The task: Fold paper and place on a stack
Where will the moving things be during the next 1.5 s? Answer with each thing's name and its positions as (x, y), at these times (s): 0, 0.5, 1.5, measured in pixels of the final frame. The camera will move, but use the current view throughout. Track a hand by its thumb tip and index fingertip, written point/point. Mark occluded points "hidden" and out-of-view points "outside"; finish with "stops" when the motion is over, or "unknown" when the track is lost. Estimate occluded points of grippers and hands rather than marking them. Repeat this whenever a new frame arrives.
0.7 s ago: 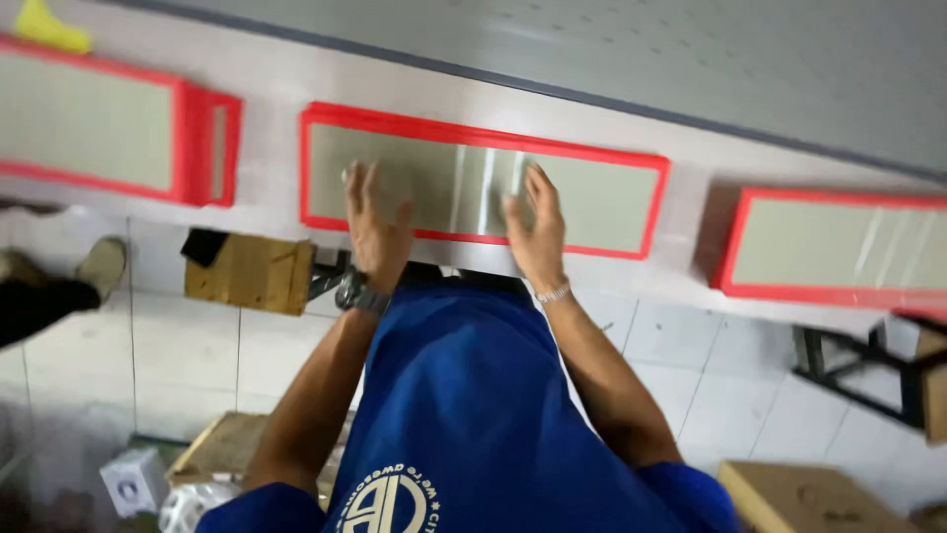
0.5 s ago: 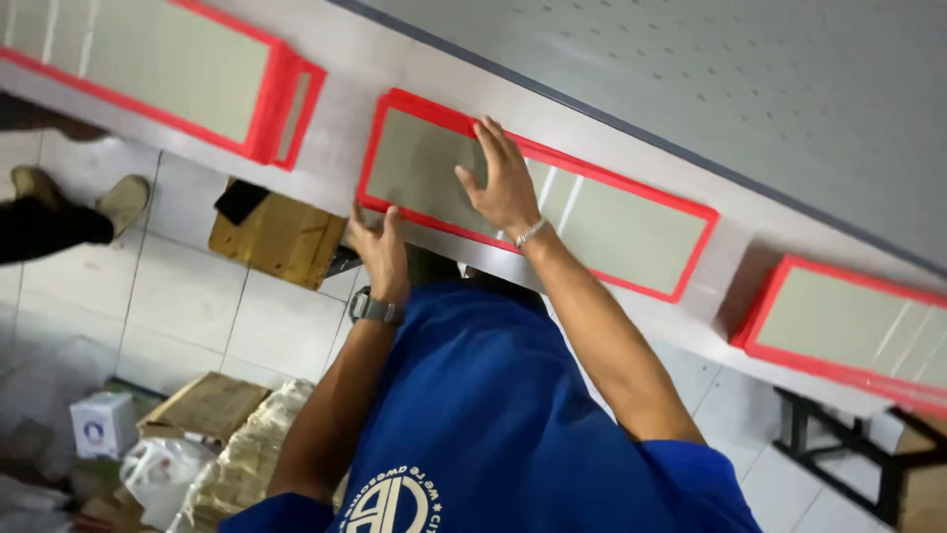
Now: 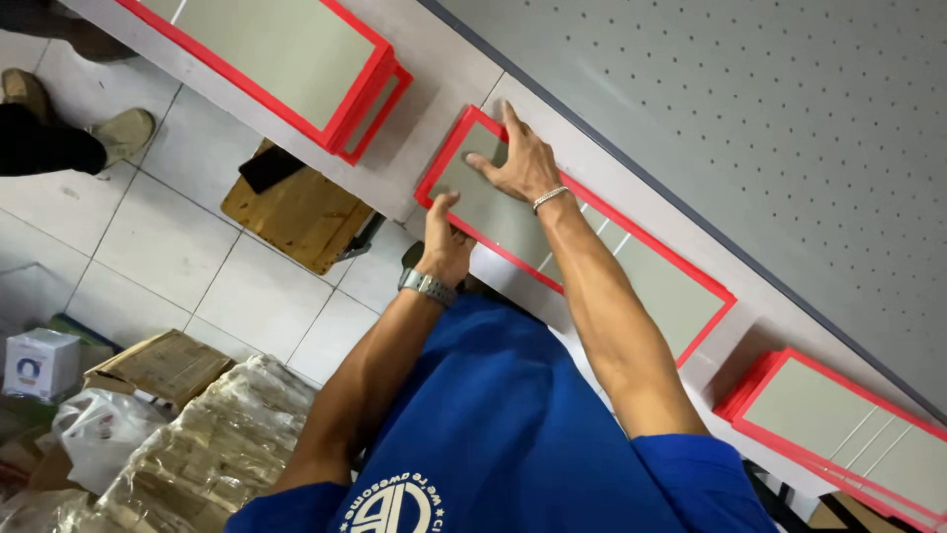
long grey board with red paper border: (574, 237) (591, 232) (594, 243)
left hand: (460, 189)/(463, 198) (474, 172)/(454, 136) (551, 214)/(568, 165)
right hand: (466, 159)/(504, 100) (574, 222)/(611, 199) (635, 276)/(683, 274)

